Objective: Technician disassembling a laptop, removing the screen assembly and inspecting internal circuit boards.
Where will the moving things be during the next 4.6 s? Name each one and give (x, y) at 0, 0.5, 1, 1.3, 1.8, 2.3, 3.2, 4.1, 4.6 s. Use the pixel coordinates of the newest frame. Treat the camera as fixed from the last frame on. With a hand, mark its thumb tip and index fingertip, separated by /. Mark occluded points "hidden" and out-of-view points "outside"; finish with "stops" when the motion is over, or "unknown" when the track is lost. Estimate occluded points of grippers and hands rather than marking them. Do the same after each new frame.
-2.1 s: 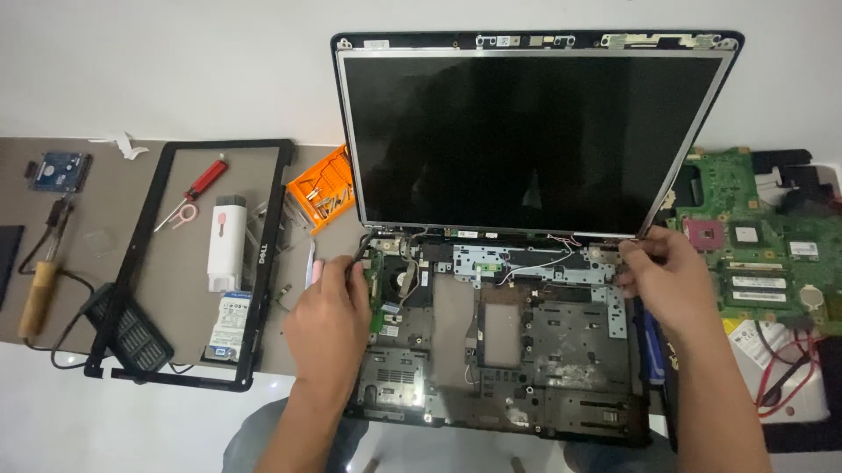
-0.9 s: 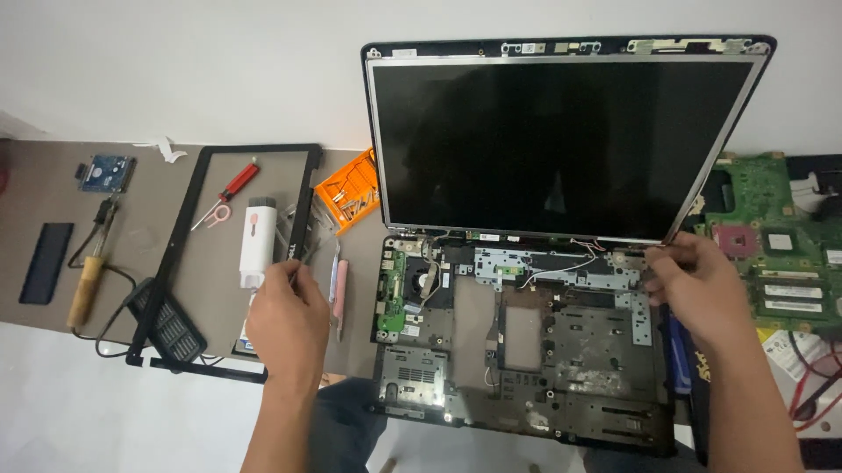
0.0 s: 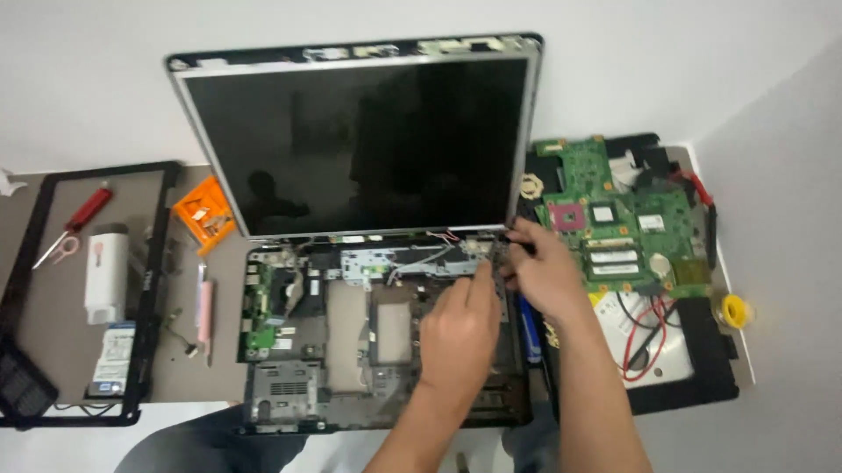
silver precision screwdriver: (489, 263) (491, 260) (494, 254) (492, 257) (500, 258) (514, 262) (512, 265) (511, 255) (518, 257)
left hand: (491, 296)/(484, 259) (486, 289)/(487, 262) (490, 287)/(490, 262) (496, 288)/(487, 263) (510, 291)/(500, 261) (476, 375)/(460, 316) (250, 289)/(260, 283) (213, 290)/(218, 279) (213, 285)/(221, 276)
right hand: (515, 251)/(514, 224) (498, 251)/(503, 246) (496, 258)/(490, 272) (500, 264)/(488, 273) (502, 271)/(487, 283) (522, 256)/(512, 278) (524, 252)/(500, 280) (514, 257)/(533, 279) (522, 253)/(524, 276)

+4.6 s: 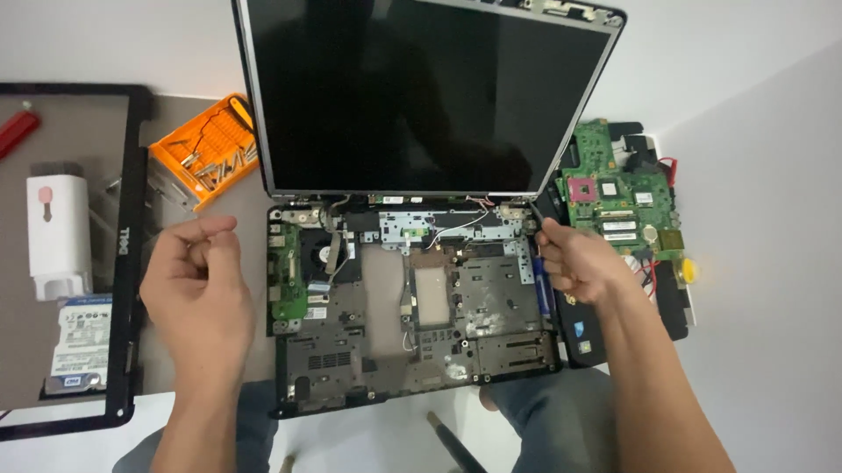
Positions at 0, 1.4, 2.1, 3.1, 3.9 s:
right hand: (546, 219)/(551, 241) (533, 220)/(560, 234) (539, 223)/(550, 256) (563, 207)/(537, 246) (563, 215)/(535, 249)

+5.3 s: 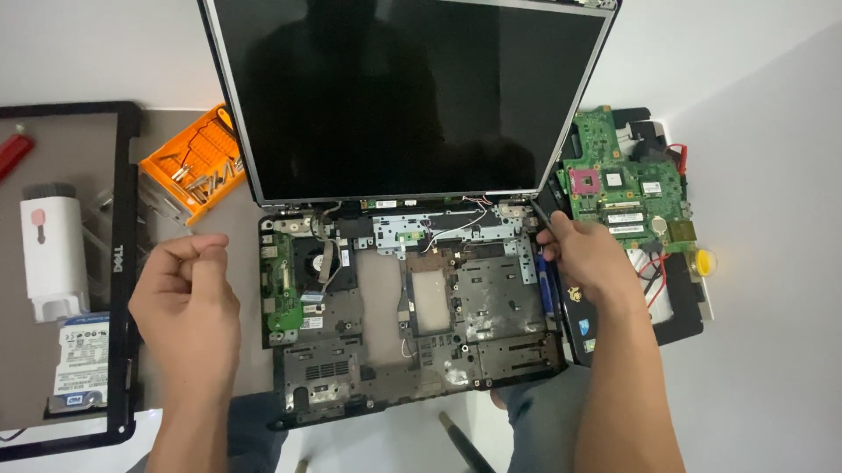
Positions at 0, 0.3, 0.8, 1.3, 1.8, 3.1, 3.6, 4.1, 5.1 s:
silver precision screwdriver: (546, 221) (546, 221) (549, 234) (417, 294) (462, 257) (494, 280) (492, 295) stops
black LCD panel with silver frame: (404, 97) (404, 97) (404, 97) (404, 97) (404, 97) (404, 97) (430, 83) stops
left hand: (213, 254)/(222, 244) (213, 255)/(223, 243) (244, 255)/(250, 237) (341, 286)/(350, 315) (120, 226)/(136, 240) (210, 196)/(180, 163) (236, 202)/(218, 152) (232, 193)/(220, 159) (242, 193)/(226, 161)
right hand: (559, 217)/(543, 245) (558, 219)/(545, 248) (564, 219)/(551, 262) (413, 282)/(427, 329) (464, 254)/(466, 289) (486, 279)/(499, 290) (540, 185)/(553, 174) (553, 179)/(561, 170) (566, 159)/(549, 152)

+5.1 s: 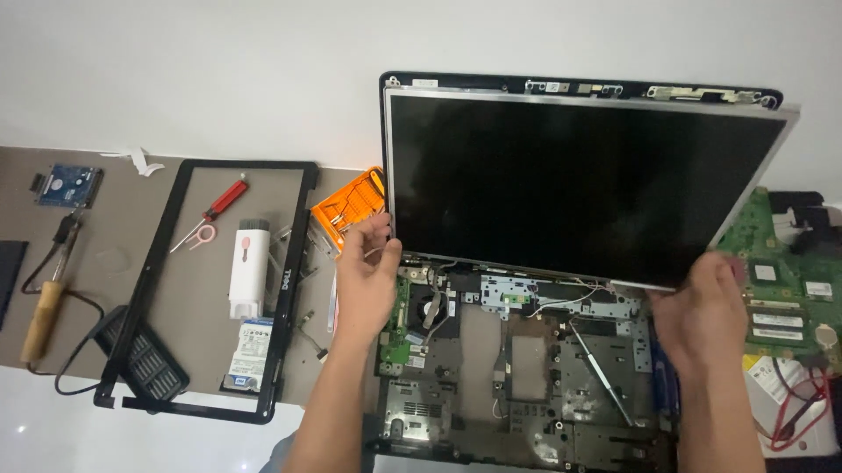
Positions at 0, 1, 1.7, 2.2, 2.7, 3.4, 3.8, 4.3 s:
black LCD panel with silver frame: (568, 187) (583, 199) (611, 201) (669, 242) (456, 371) (37, 337) (92, 312) (129, 285)
left hand: (395, 248)/(389, 222) (395, 239)/(389, 213) (403, 243)/(407, 222) (437, 288)/(457, 276) outside (9, 447)/(30, 420) (51, 405)/(82, 373) (101, 371)/(126, 349)
right hand: (705, 252)/(686, 243) (717, 259)/(690, 231) (789, 271)/(797, 267) unknown

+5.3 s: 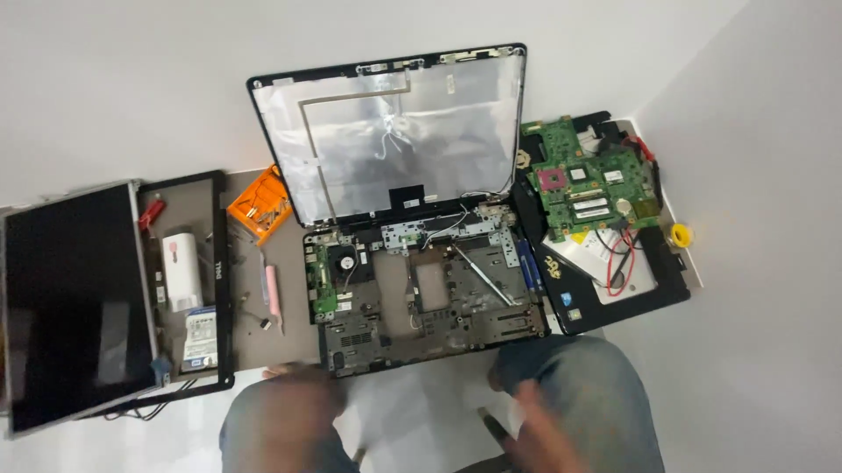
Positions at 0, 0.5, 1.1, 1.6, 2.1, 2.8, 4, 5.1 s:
silver precision screwdriver: (484, 277) (484, 277) (484, 277) (484, 277) (484, 277) (484, 277) (426, 245) (305, 243)

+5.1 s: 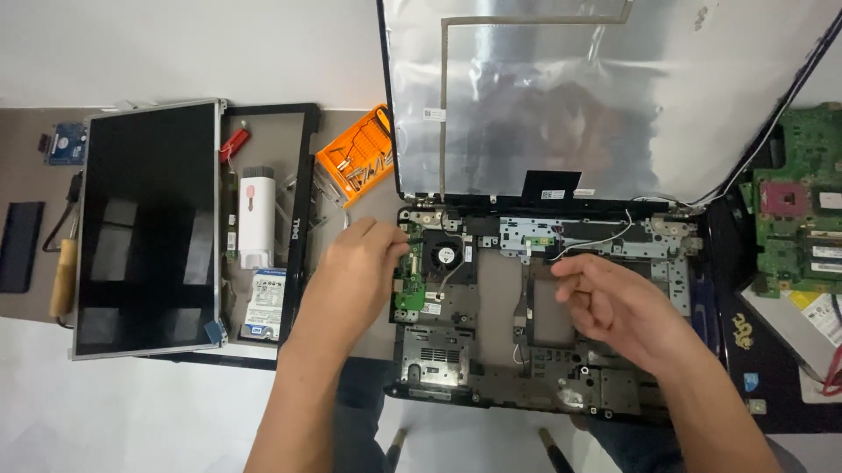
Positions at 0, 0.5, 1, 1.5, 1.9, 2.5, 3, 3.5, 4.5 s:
silver precision screwdriver: (400, 233) (407, 222) (414, 211) (422, 200) (423, 201) (417, 205) (414, 202) (413, 212) (286, 225)
left hand: (400, 246)/(403, 247) (415, 227)/(404, 235) (419, 219)/(418, 207) (432, 217)/(429, 200) (426, 218)/(418, 206) (419, 221)/(418, 202) (417, 222)/(413, 203) (414, 228)/(407, 224) (268, 231)/(263, 226)
right hand: (594, 258)/(554, 267) (596, 257)/(557, 265) (619, 255)/(570, 258) (613, 279)/(582, 260) (617, 287)/(584, 258) (617, 288)/(589, 260) (619, 290)/(594, 261) (617, 289)/(592, 261) (612, 272)/(594, 260)

